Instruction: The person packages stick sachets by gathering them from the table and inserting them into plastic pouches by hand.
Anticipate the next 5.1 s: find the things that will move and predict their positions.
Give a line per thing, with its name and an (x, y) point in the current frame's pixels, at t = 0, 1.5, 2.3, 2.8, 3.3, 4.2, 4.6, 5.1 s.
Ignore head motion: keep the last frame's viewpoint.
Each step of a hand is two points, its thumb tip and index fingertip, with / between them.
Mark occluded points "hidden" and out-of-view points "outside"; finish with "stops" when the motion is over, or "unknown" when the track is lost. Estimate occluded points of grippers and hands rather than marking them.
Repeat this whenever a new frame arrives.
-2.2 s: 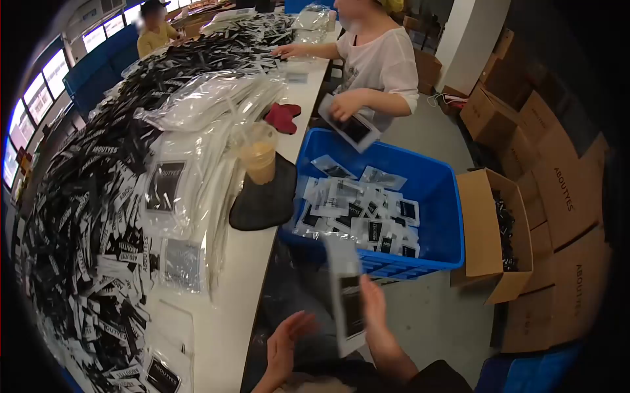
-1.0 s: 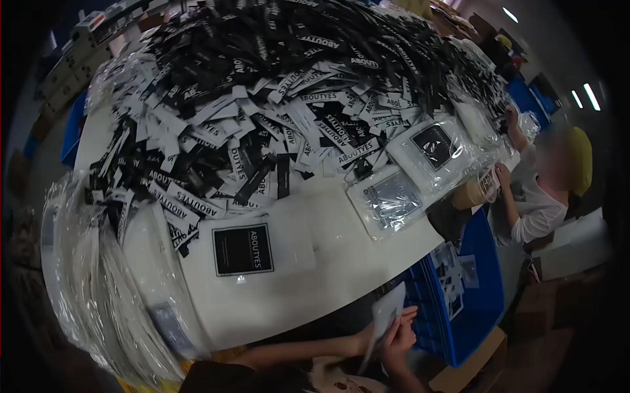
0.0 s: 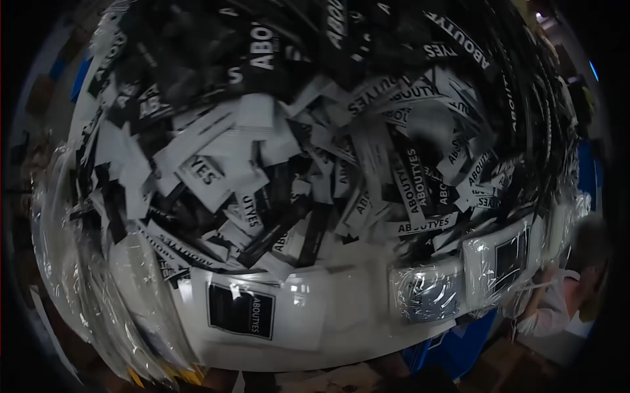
yellow plastic crate: (177, 376) (177, 376) (174, 382) (179, 371) outside stops
clear plastic pouch with black label: (258, 311) (258, 311) (258, 311) (258, 311) (258, 311) (258, 311) (270, 311) (265, 300)
small bunch of black and white sachets: hidden hidden hidden hidden hidden (398, 188) (439, 312) (370, 371)
left hand: (302, 338)/(307, 329) (205, 353)/(204, 347) (213, 351)/(213, 353) (218, 353)/(215, 353) outside outside (299, 342)/(297, 321) (274, 327)/(266, 321)
right hand: (351, 322)/(352, 314) (321, 309)/(316, 302) (330, 323)/(329, 313) (330, 341)/(328, 328) outside/(338, 382) (386, 216)/(387, 193) (442, 310)/(445, 316) (359, 364)/(367, 371)

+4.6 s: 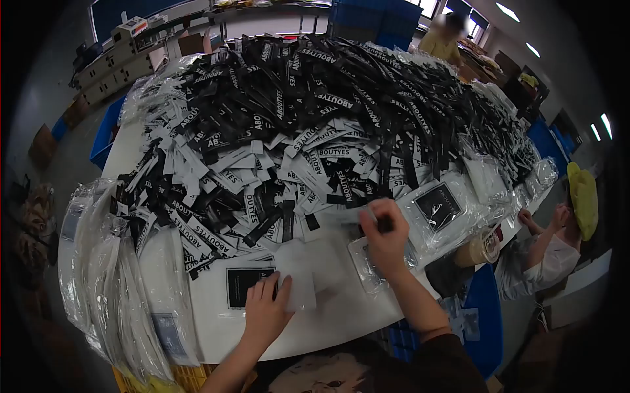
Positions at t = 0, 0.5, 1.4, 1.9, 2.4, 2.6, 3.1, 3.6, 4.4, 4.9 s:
clear plastic pouch with black label: (268, 285) (264, 279) (268, 302) (264, 317) (263, 315) (262, 342) (304, 319) (304, 333) (320, 328) hidden
small bunch of black and white sachets: (362, 218) (356, 318) (333, 306) (294, 328) (312, 336) (341, 322) (347, 306) (322, 323) hidden hidden
left hand: (294, 314)/(286, 280) (271, 294)/(265, 290) (288, 333)/(291, 315) (284, 340)/(283, 330) (284, 347)/(271, 338) (320, 359)/(302, 325) (323, 336)/(290, 293) (287, 325)/(287, 322) (323, 329)/(318, 323) (339, 321)/(339, 310)
right hand: (363, 215)/(369, 220) (344, 313)/(352, 316) (320, 312)/(319, 315) (292, 341)/(288, 320) (308, 339)/(301, 319) (317, 340)/(312, 327) (325, 310)/(320, 297) (334, 325)/(325, 322) (337, 329)/(330, 324) (444, 313)/(444, 294)

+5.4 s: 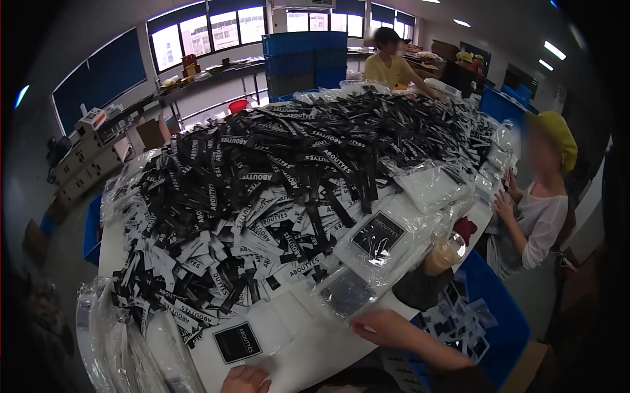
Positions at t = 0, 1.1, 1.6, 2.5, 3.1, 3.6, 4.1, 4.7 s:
large clump of black and white sachets: (271, 204) (246, 212) (264, 257) (243, 243) (272, 275) (269, 294) stops
clear plastic pouch with black label: (252, 336) (252, 336) (252, 336) (252, 336) (253, 342) (228, 336) (241, 350) (259, 357)
small bunch of black and white sachets: hidden hidden hidden hidden hidden (288, 312) (352, 342) (297, 352)
left hand: (290, 359)/(291, 348) (270, 334)/(256, 322) (272, 336)/(256, 323) (294, 353)/(270, 330) (282, 357)/(267, 332) (252, 338)/(230, 318) (246, 356)/(241, 344) (287, 384)/(272, 361)
right hand: (357, 332)/(352, 324) (233, 201)/(229, 191) (269, 262)/(265, 256) (254, 252)/(240, 238) (314, 274)/(310, 263) (289, 312)/(294, 305) (325, 338)/(335, 341) (284, 363)/(297, 360)

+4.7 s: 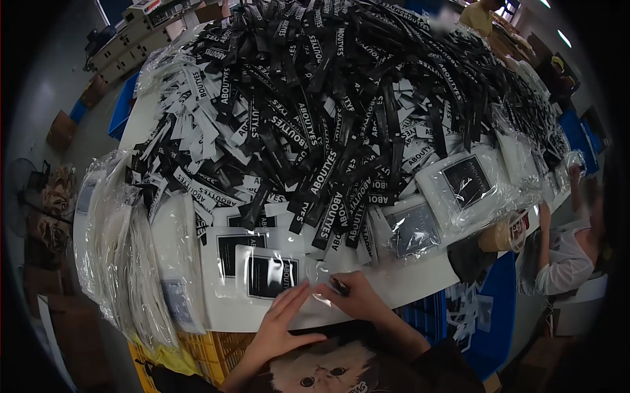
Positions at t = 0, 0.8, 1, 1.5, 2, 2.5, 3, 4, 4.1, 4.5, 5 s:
clear plastic pouch with black label: (287, 278) (278, 274) (290, 299) (313, 291) (310, 308) (318, 310) (314, 317) (378, 294) hidden hidden hidden
small bunch of black and white sachets: (338, 285) (337, 290) (360, 287) (358, 280) (334, 300) hidden hidden hidden hidden hidden hidden
small bunch of black and white sachets: hidden hidden hidden hidden hidden hidden hidden hidden hidden (369, 212) (361, 196)
left hand: (312, 322)/(308, 291) (295, 299)/(266, 278) (328, 319)/(308, 274) (330, 313)/(294, 262) (293, 299)/(293, 294) (307, 302)/(307, 299) (307, 301)/(305, 297) (330, 303)/(333, 290) (298, 291)/(297, 275) (275, 279)/(270, 258) (266, 269)/(267, 256)
right hand: (318, 295)/(333, 295) (322, 299)/(313, 273) (325, 301)/(315, 286) (326, 282)/(321, 274) (334, 303)/(332, 303) (328, 316)/(326, 316) (324, 320)/(321, 315) (405, 312)/(396, 302) (434, 313)/(425, 296) (376, 216)/(370, 199) (341, 209)/(351, 177)

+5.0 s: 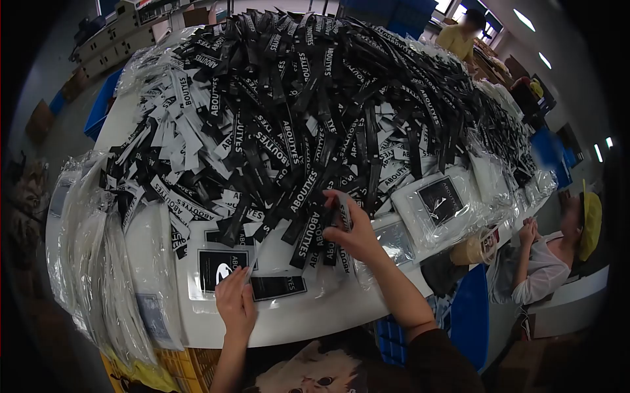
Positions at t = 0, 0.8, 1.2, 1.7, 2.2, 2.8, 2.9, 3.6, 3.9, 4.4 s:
clear plastic pouch with black label: (234, 271) (263, 298) (267, 311) (251, 302) (247, 318) (272, 308) (273, 311) (290, 335) (295, 334) (316, 321)
small bunch of black and white sachets: (341, 214) (350, 308) (302, 316) (274, 315) (266, 317) (333, 295) (336, 294) (317, 312) (313, 321) hidden
left hand: (246, 285)/(246, 272) (276, 322)/(279, 300) (285, 346)/(275, 315) (260, 324)/(254, 320) (275, 321)/(270, 315) (309, 335)/(287, 282) (317, 328)/(290, 280) (275, 321)/(276, 313) (285, 322)/(284, 317) (308, 324)/(302, 320)
right hand: (321, 227)/(331, 196) (329, 303)/(330, 308) (290, 327)/(295, 333) (260, 340)/(262, 330) (283, 324)/(255, 299) (309, 305)/(303, 296) (311, 305)/(306, 297) (318, 320)/(317, 290) (325, 318)/(320, 314) (325, 327)/(321, 324)

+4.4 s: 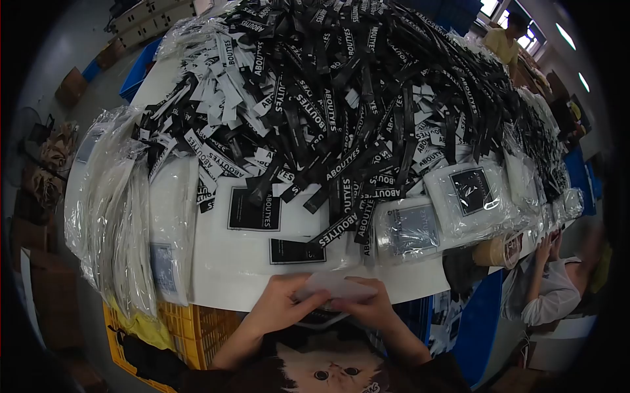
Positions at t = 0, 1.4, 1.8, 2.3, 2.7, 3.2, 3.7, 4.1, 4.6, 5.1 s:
clear plastic pouch with black label: (271, 211) (258, 216) (279, 261) (281, 277) (266, 281) (282, 266) (308, 289) (319, 287) (328, 289) (312, 301)
small bunch of black and white sachets: hidden (431, 250) (392, 293) (316, 298) (295, 295) (324, 288) (388, 291) (398, 297) (382, 281) (340, 284)
left hand: (321, 293)/(316, 288) (258, 239)/(258, 222) (282, 290)/(285, 268) (301, 306)/(292, 283) (291, 296)/(291, 281) (293, 300)/(286, 285) (345, 321)/(336, 264) (341, 307)/(326, 251) (347, 316)/(333, 257) (304, 282)/(303, 279)
right hand: (337, 299)/(335, 295) (411, 243)/(408, 242) (386, 286)/(380, 291) (305, 297)/(307, 292) (299, 302)/(292, 264) (319, 284)/(317, 253) (359, 285)/(362, 281) (387, 281)/(381, 292) (384, 271)/(375, 263) (368, 269)/(368, 258)

